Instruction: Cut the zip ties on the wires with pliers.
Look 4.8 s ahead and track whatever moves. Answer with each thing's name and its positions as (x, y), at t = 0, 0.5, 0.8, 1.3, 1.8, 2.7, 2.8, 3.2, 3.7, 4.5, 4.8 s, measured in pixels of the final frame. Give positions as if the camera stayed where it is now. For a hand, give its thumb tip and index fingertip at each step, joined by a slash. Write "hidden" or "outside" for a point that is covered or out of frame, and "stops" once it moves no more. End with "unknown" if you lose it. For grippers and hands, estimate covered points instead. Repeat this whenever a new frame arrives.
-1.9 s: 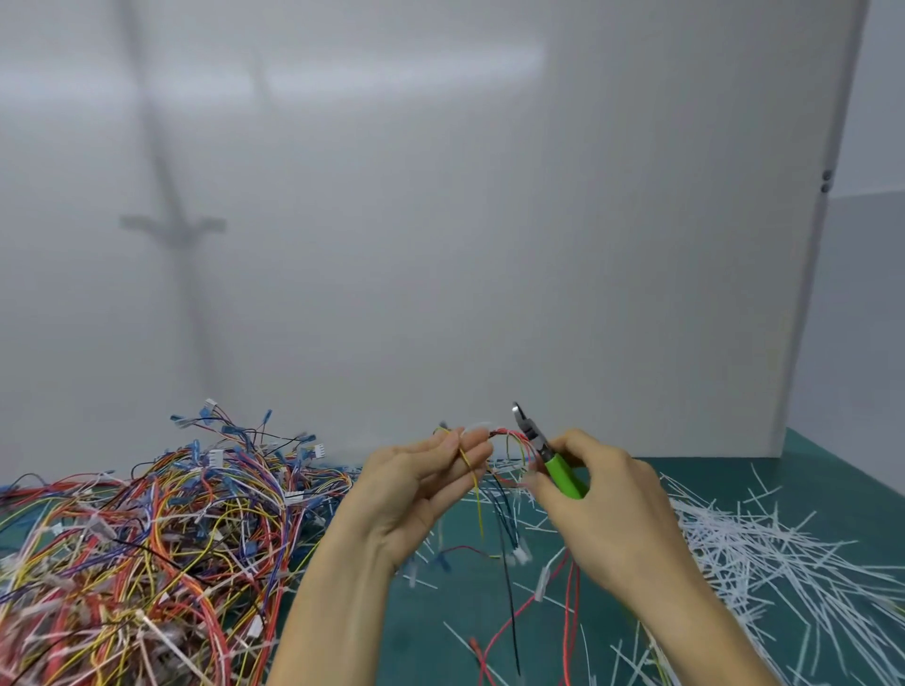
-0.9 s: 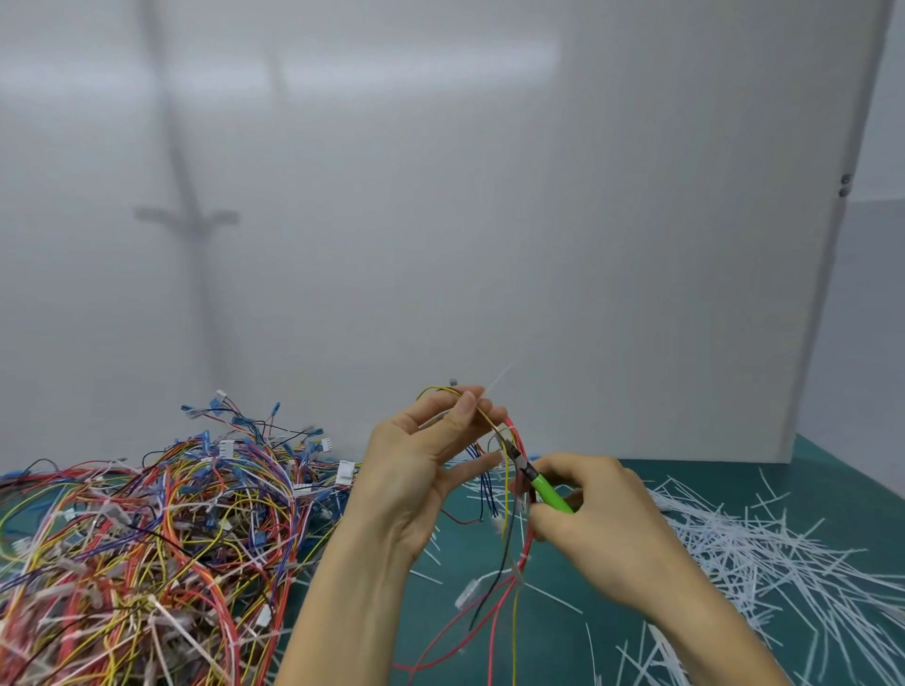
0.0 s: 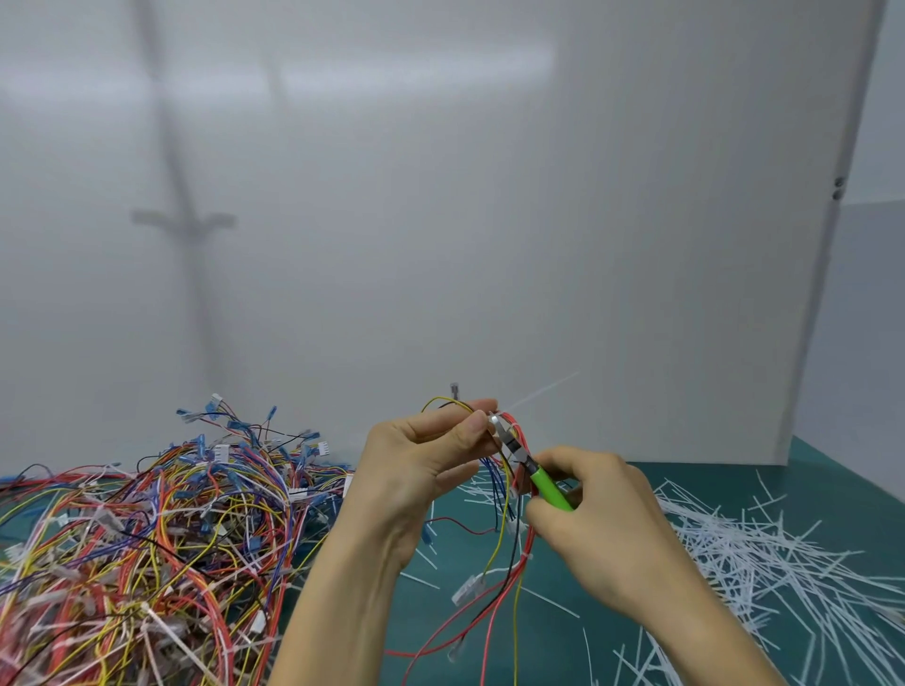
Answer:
green-handled cutting pliers: (547, 488) (553, 492) (552, 492) (552, 496) (567, 470) (588, 453) (586, 453) (550, 490) (595, 456) (597, 457) (525, 507)
multicolored wire bundle: (518, 446) (525, 454) (527, 459) (525, 465) (517, 459) (541, 482) (530, 461) (472, 422) (430, 387) (388, 401) (397, 403)
left hand: (489, 419)/(501, 412) (494, 426)/(502, 434) (496, 426)/(501, 446) (492, 428)/(494, 454) (471, 428)/(476, 445) (547, 506)/(543, 506) (536, 478)/(539, 480) (485, 425)/(477, 405) (452, 397)/(417, 357) (402, 404)/(345, 381) (423, 409)/(373, 396)
right hand: (527, 501)/(516, 492) (532, 499)/(541, 503) (535, 502)/(544, 503) (533, 507)/(540, 510) (539, 488)/(522, 477) (541, 442)/(549, 431) (538, 444)/(546, 433) (499, 500)/(515, 498) (552, 450)/(555, 456) (537, 452)/(552, 447) (469, 528)/(485, 504)

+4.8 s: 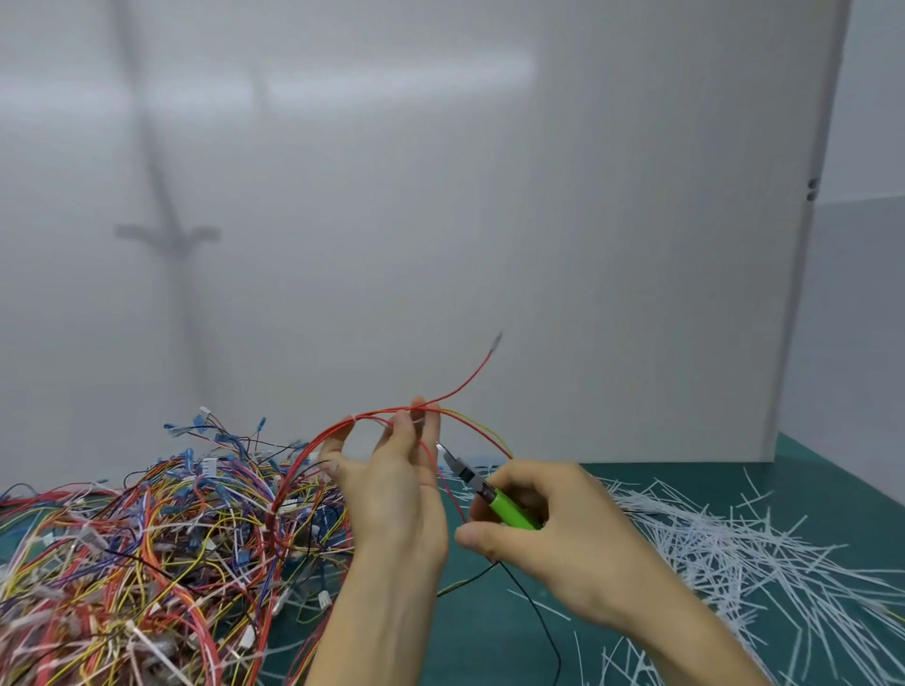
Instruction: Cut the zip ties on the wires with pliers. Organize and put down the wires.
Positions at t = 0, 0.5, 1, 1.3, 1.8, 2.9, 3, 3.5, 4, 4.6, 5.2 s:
green-handled cutting pliers: (509, 512) (595, 454) (622, 565) (590, 578) (573, 579) (593, 611) stops
multicolored wire bundle: (382, 412) (403, 424) (390, 433) (411, 475) (415, 395) (541, 495) (527, 488) (510, 481) (525, 467) (533, 461) (506, 441)
left hand: (408, 417)/(359, 405) (389, 396)/(418, 402) (408, 422)/(431, 418) (417, 409)/(457, 429) (432, 409)/(453, 394) (425, 506)/(473, 512) (442, 448)/(470, 454) (494, 419)/(488, 408) (518, 441)/(511, 402) (531, 475)/(530, 457) (496, 419)/(503, 396)
right hand: (453, 535)/(470, 510) (542, 445)/(547, 452) (588, 590)/(640, 579) (562, 575)/(597, 565) (547, 575)/(586, 555) (539, 490)/(524, 463) (521, 509)/(510, 487) (523, 504)/(498, 481) (532, 456)/(514, 456) (543, 431)/(527, 418) (496, 477)/(496, 482)

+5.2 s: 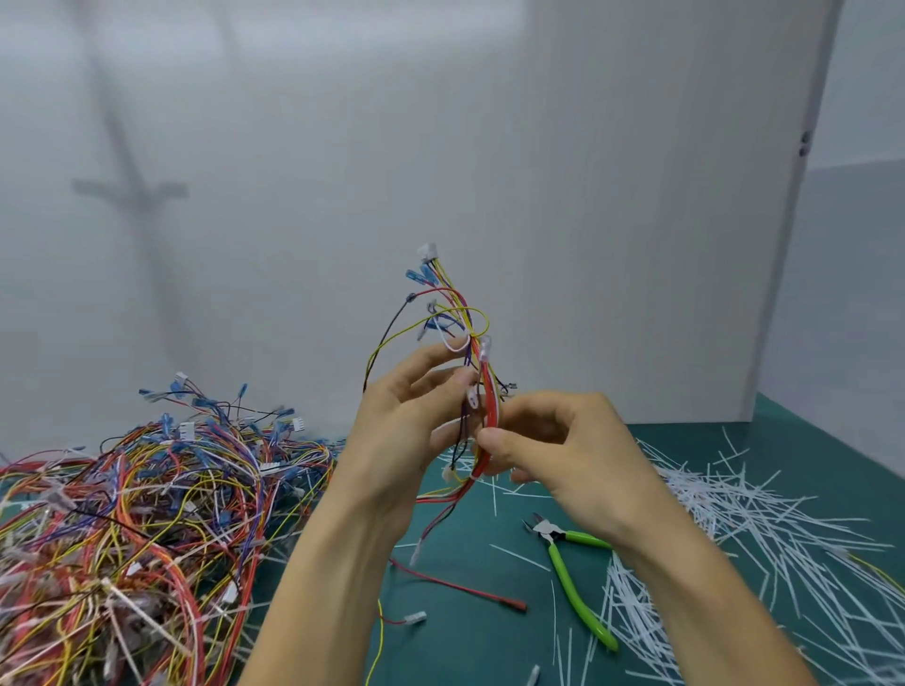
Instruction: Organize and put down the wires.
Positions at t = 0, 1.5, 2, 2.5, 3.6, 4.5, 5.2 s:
multicolored wire bundle: (485, 396) (435, 391) (441, 381) (488, 405) (489, 412) (490, 404) (537, 407)
left hand: (474, 374)/(482, 351) (434, 346)/(456, 346) (420, 338)/(432, 316) (470, 378)/(486, 377) (488, 427)/(492, 399) (423, 357)/(425, 355) (515, 457)/(521, 461)
right hand: (474, 432)/(474, 437) (507, 416)/(492, 395) (448, 467)/(467, 410) (478, 427)/(485, 384) (500, 414)/(524, 355) (479, 441)/(471, 433) (538, 378)/(527, 371)

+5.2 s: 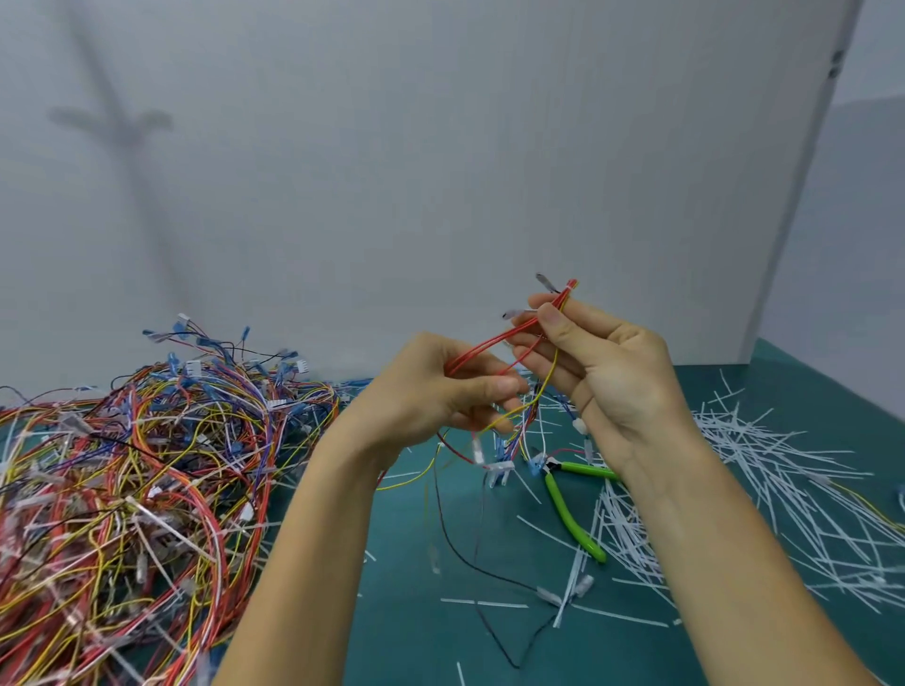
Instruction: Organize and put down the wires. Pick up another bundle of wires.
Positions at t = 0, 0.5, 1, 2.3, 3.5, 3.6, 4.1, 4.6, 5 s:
multicolored wire bundle: (537, 337) (543, 333) (507, 362) (556, 345) (687, 412) (675, 452) stops
multicolored wire bundle: hidden hidden hidden hidden (340, 443) (340, 443) (306, 456) (272, 469) (379, 408)
left hand: (515, 386)/(521, 389) (491, 423)/(475, 435) (383, 283)/(469, 360) (544, 375)/(564, 348) (622, 443)/(641, 447) (578, 441)/(595, 442) (387, 359)/(391, 354) (350, 437)/(333, 421) (405, 344)/(406, 351)
right hand: (540, 308)/(528, 302) (556, 302)/(545, 291) (508, 331)/(491, 324) (561, 285)/(519, 318) (670, 342)/(676, 329) (655, 369)/(666, 345) (522, 363)/(517, 350) (409, 409)/(417, 411) (419, 384)/(409, 406)

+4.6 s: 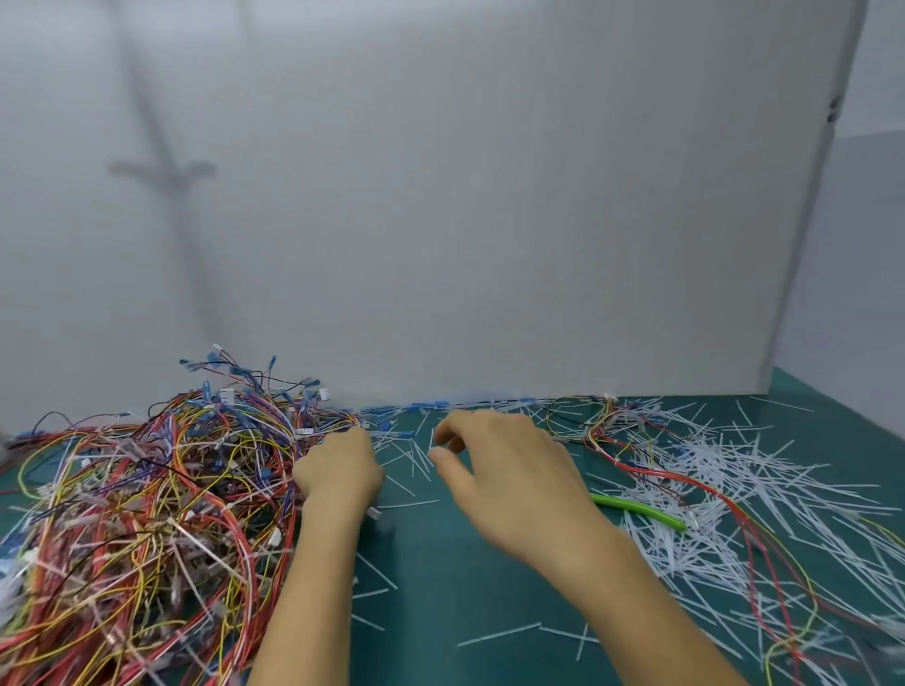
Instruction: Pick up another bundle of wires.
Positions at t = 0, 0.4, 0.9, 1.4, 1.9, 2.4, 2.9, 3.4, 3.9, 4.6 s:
multicolored wire bundle: (297, 495) (404, 436) (538, 394) (640, 382) (645, 396) (511, 415) (511, 405) (507, 414) (526, 405) (554, 403)
left hand: (371, 464)/(355, 448) (428, 374)/(429, 382) (490, 362)/(524, 361) (436, 442)/(435, 478) (422, 434)/(411, 462) (439, 335)/(468, 329) (472, 337)/(477, 337) (482, 343)/(494, 341) (501, 323)/(508, 325) (513, 382)/(512, 376)
right hand: (432, 438)/(439, 439) (441, 413)/(431, 435) (543, 348)/(516, 363) (655, 322)/(630, 331) (648, 319)/(625, 323) (491, 388)/(481, 396) (488, 420)/(524, 399) (495, 387)/(485, 382) (509, 362)/(502, 366) (555, 333)/(540, 319)

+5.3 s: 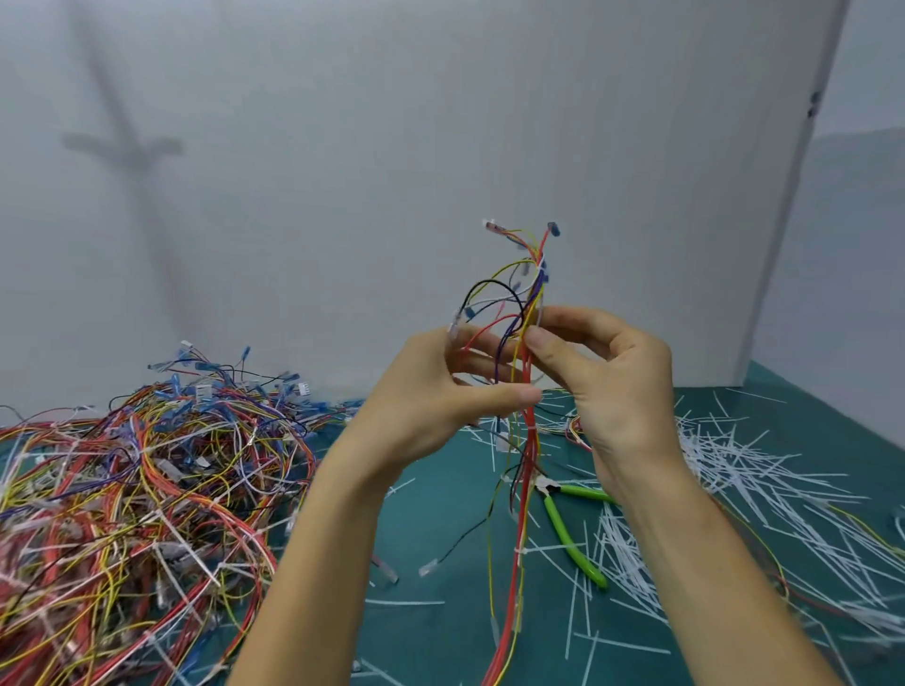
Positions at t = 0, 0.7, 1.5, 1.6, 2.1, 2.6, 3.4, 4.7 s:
multicolored wire bundle: (529, 396) (455, 387) (538, 383) (541, 383) (534, 384) (502, 382) (478, 383) (432, 419)
left hand: (540, 390)/(519, 362) (424, 298)/(411, 292) (424, 319)/(436, 336) (428, 349)/(437, 331) (494, 361)/(450, 343) (522, 408)/(523, 407) (433, 317)/(441, 320) (417, 349)/(438, 341)
right hand: (525, 332)/(532, 317) (459, 401)/(449, 398) (528, 332)/(518, 344) (532, 330)/(521, 340) (520, 331)/(511, 323) (514, 327)/(503, 326) (464, 433)/(472, 427) (492, 494)/(467, 447)

